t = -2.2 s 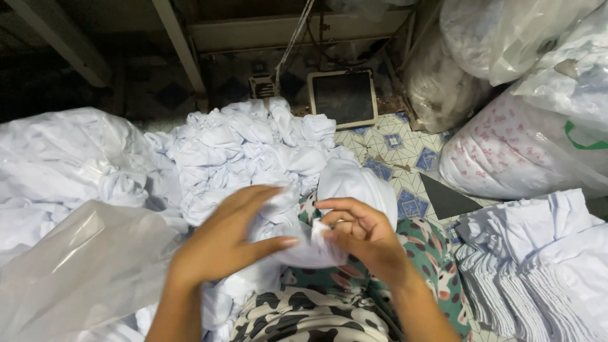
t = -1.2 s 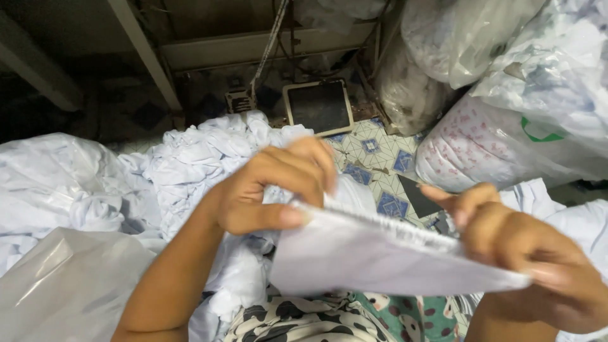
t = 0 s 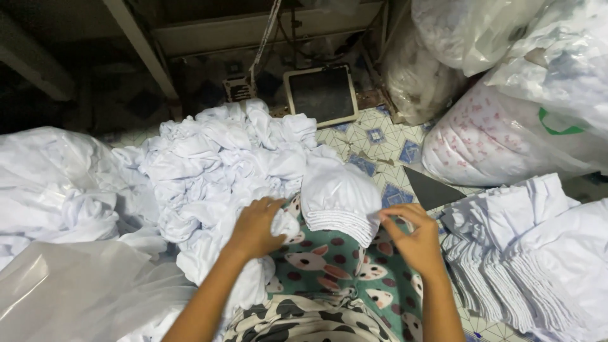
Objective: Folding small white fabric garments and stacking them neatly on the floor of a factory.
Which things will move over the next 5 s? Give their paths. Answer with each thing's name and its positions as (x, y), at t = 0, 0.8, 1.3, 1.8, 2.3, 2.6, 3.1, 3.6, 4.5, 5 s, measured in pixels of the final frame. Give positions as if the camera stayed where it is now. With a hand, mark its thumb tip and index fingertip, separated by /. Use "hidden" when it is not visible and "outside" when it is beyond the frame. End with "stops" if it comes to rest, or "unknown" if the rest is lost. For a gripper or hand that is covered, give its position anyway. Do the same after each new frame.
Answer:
small white pants: (280, 226) (279, 258) (362, 229) (344, 245) (392, 272) (401, 128) (341, 189) (339, 186) hidden hidden
small white pants: hidden hidden hidden hidden hidden hidden hidden (245, 213) (355, 294) (369, 275)
left hand: (284, 237)/(284, 202) (138, 310)/(161, 319) (338, 251)/(341, 212) (339, 226)/(337, 231) (301, 229)/(290, 216) (359, 54)/(360, 44) (308, 215)/(312, 211) (252, 209)/(242, 207) (330, 223)/(343, 244) (300, 239)/(295, 246)
right hand: (384, 219)/(379, 216) (386, 221)/(388, 201) (403, 205)/(407, 184) (401, 250)/(416, 241) (509, 303)/(523, 268) (511, 102)/(512, 84) (380, 231)/(382, 216) (386, 220)/(381, 204) (385, 279)/(381, 283) (505, 266)/(452, 255)

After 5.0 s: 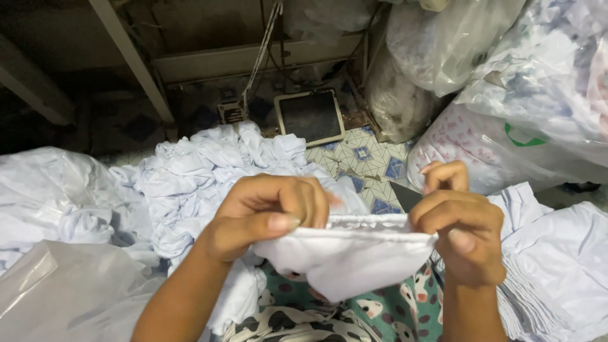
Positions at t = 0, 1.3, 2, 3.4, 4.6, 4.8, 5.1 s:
small white pants: (350, 256) (329, 194) (328, 189) hidden hidden hidden hidden
small white pants: hidden hidden hidden (305, 239) (358, 138) (331, 187) (328, 197)
stack of white pants: (344, 199) (344, 199) (326, 200) (323, 208) stops
left hand: (288, 224)/(285, 232) (302, 220)/(305, 214) (321, 214)/(326, 204) (310, 213)/(326, 197) (315, 144)/(320, 134) (305, 216)/(302, 213) (299, 226)/(302, 221)
right hand: (460, 242)/(423, 242) (365, 229)/(359, 223) (333, 208)/(335, 220) (329, 239)/(327, 228) (429, 157)/(429, 156) (368, 221)/(363, 215) (364, 233)/(358, 227)

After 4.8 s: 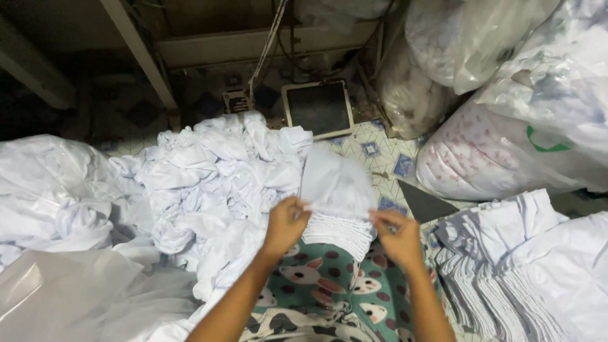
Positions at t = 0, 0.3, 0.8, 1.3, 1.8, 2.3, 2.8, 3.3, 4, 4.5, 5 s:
small white pants: hidden hidden (247, 252) (275, 255) (326, 264) (340, 250) (376, 210) (344, 168) (332, 180) (326, 181) hidden
small white pants: hidden hidden hidden hidden hidden hidden hidden hidden hidden (236, 241) (302, 231)
stack of white pants: (337, 223) (337, 223) (337, 223) (337, 223) (337, 223) (337, 223) (337, 223) (337, 223) (327, 198) (335, 211) (335, 211)
left hand: (309, 214)/(305, 210) (302, 223)/(306, 218) (246, 233)/(255, 224) outside/(218, 322) (307, 250)/(297, 245) (332, 217)/(322, 206) (332, 144)/(305, 131) (313, 187)/(307, 179) (329, 210)/(334, 200) (248, 248)/(240, 236) (316, 207)/(309, 202)
right hand: (375, 223)/(370, 217) (370, 234)/(363, 227) (344, 218)/(334, 205) (337, 201)/(332, 194) (361, 255)/(356, 222) (411, 257)/(408, 250) (480, 169)/(488, 162) (385, 199)/(387, 202) (337, 206)/(340, 212) (343, 204)/(344, 210) (333, 236)/(333, 212)

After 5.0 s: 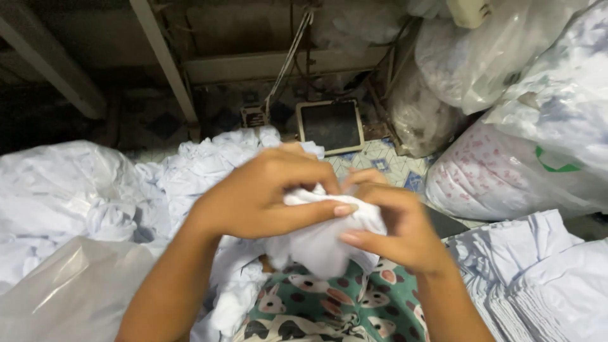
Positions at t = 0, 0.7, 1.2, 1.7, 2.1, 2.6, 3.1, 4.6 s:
small white pants: (323, 233) (384, 234) (403, 127) (348, 200) (347, 199) hidden hidden hidden
small white pants: hidden hidden hidden hidden (243, 276) (297, 239) (313, 274) (414, 285)
left hand: (336, 212)/(329, 208) (309, 176)/(295, 175) (344, 103)/(359, 94) (318, 222)/(317, 221) (242, 311)/(241, 287) (273, 232)/(285, 214) (342, 255)/(328, 236) (304, 251)/(291, 247)
right hand: (349, 242)/(349, 220) (549, 278)/(558, 269) (474, 116)/(491, 96) (380, 236)/(377, 230) (392, 219)/(388, 214) (308, 262)/(305, 220) (344, 252)/(341, 240) (518, 323)/(505, 284)

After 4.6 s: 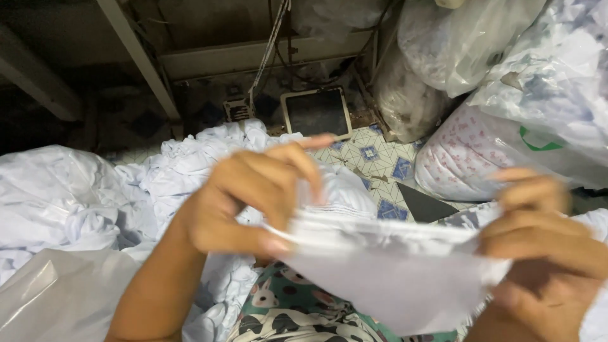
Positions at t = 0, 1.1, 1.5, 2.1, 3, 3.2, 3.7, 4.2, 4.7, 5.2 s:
small white pants: (389, 271) (332, 185) (324, 184) hidden hidden hidden hidden hidden hidden hidden
small white pants: hidden hidden (229, 260) (180, 258) (255, 319) outside (297, 269) (353, 256) (383, 113) (328, 185)
left hand: (281, 245)/(268, 242) (299, 211)/(305, 202) (234, 264)/(227, 252) (58, 225)/(66, 211) outside (302, 302)/(310, 286) (282, 250)/(290, 230) (297, 245)/(278, 242) (342, 52)/(348, 36) (306, 207)/(310, 200)
right hand: (494, 298)/(482, 261) (370, 220)/(365, 207) (358, 216)/(350, 204) (309, 265)/(302, 257) (264, 317)/(265, 317) (291, 299)/(278, 293) (369, 299)/(367, 246) (453, 278)/(462, 261) (466, 106)/(457, 80) (362, 209)/(361, 210)

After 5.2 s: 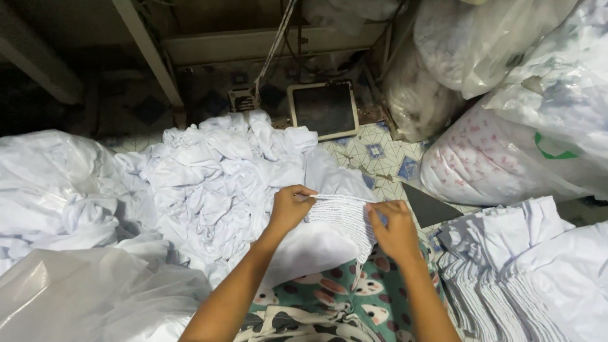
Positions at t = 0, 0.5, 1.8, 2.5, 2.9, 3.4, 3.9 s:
small white pants: (309, 252) (304, 263) (398, 112) (339, 177) hidden hidden hidden
stack of white pants: (340, 207) (340, 207) (340, 207) (340, 207) (345, 158) (348, 162) hidden
left hand: (312, 202)/(316, 196) (270, 257)/(255, 272) (355, 56)/(363, 48) (318, 200)/(315, 194) (336, 221)/(335, 187) (337, 173)/(338, 163) (419, 39)/(419, 31)
right hand: (370, 209)/(369, 210) (340, 272)/(344, 264) (484, 74)/(492, 57) (366, 208)/(366, 197) (341, 239)/(338, 185) (364, 186)/(363, 166) (440, 177)/(448, 156)

